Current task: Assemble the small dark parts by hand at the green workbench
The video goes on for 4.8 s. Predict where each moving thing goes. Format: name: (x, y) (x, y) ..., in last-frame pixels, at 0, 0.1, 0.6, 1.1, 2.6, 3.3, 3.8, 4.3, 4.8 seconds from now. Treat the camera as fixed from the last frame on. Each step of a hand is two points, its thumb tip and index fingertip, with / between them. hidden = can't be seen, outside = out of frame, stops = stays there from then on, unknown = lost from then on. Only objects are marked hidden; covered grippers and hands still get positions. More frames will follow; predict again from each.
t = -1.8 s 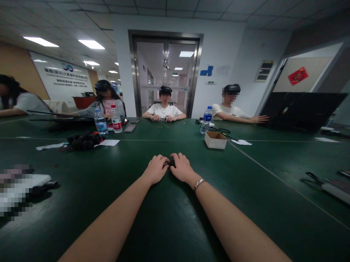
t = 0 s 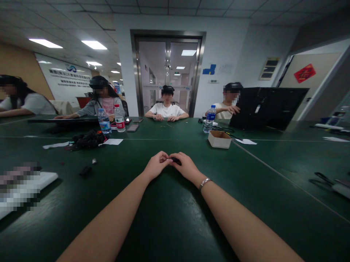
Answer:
left hand: (172, 160)/(170, 159) (171, 158)/(170, 158) (91, 163)/(93, 161) (87, 164)/(90, 161) (172, 155)/(171, 158) (171, 151)/(170, 157) (170, 150)/(169, 157) (170, 154)/(171, 155) (172, 154)/(172, 153)
right hand: (172, 163)/(169, 158) (172, 162)/(169, 158) (172, 160)/(171, 158) (172, 160)/(171, 157) (175, 160)/(172, 156) (174, 159)/(173, 154) stops

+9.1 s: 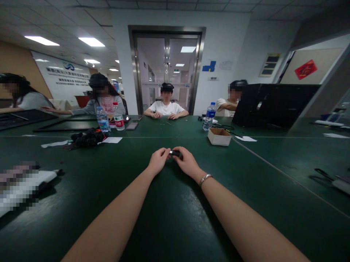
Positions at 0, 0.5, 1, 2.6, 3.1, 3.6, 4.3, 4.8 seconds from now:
small black part with metal tip: (175, 153) (174, 154) (175, 153) (262, 169) hidden hidden hidden hidden
small black part with metal tip: hidden hidden hidden hidden hidden hidden (293, 176) (266, 167)
right hand: (175, 157)/(172, 152) (175, 157)/(172, 152) (175, 157)/(172, 152) (254, 167)/(254, 164) unknown

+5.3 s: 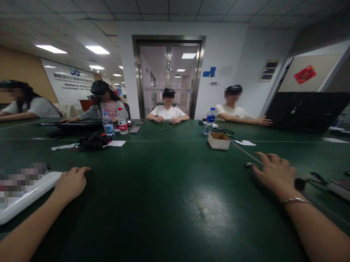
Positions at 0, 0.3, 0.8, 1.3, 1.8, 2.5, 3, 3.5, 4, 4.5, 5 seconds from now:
small black part with metal tip: (248, 165) (235, 165) (215, 165) (194, 165) (175, 157) (175, 155) stops
right hand: (255, 161)/(260, 154) (236, 160)/(234, 156) (273, 172)/(268, 173) (193, 165)/(190, 158) (170, 162)/(169, 153) (175, 156)/(178, 151) (172, 158)/(174, 154) (173, 157)/(174, 153) (174, 153)/(174, 153) stops

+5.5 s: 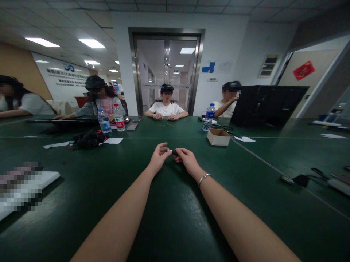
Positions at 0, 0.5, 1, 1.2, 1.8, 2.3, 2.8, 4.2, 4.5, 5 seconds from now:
left hand: (172, 151)/(168, 146) (172, 151)/(169, 151) (172, 152)/(171, 152) (172, 152)/(170, 151) (172, 153)/(170, 151) (171, 153)/(170, 150) (169, 154)/(169, 150) (169, 150)/(168, 158) (169, 150)/(169, 152) (168, 148)/(167, 161)
right hand: (175, 149)/(175, 151) (175, 150)/(174, 151) (174, 150)/(174, 151) (174, 150)/(174, 151) (175, 150)/(175, 151) (175, 150)/(175, 151) (175, 150)/(175, 151) (174, 156)/(173, 151) (174, 155)/(174, 151) (172, 158)/(172, 153)

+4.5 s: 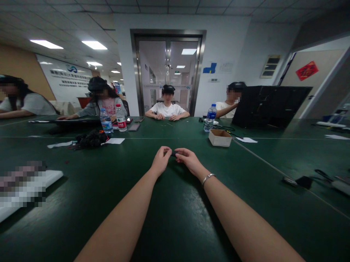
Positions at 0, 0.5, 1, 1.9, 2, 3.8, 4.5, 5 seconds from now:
small black part with metal tip: (174, 154) (173, 154) (173, 154) (169, 151) (170, 153) (193, 160) (182, 155) (177, 156)
left hand: (171, 150)/(170, 152) (170, 148)/(168, 161) (169, 150)/(169, 153) (163, 144)/(170, 144) (164, 145)/(171, 147) (90, 166)/(92, 160) (181, 164)/(183, 158) (170, 156)/(173, 154)
right hand: (175, 155)/(175, 151) (174, 158)/(173, 153) (175, 155)/(175, 151) (171, 154)/(174, 150) (167, 155)/(171, 151) (198, 163)/(190, 159) (181, 160)/(177, 149) (176, 160)/(174, 156)

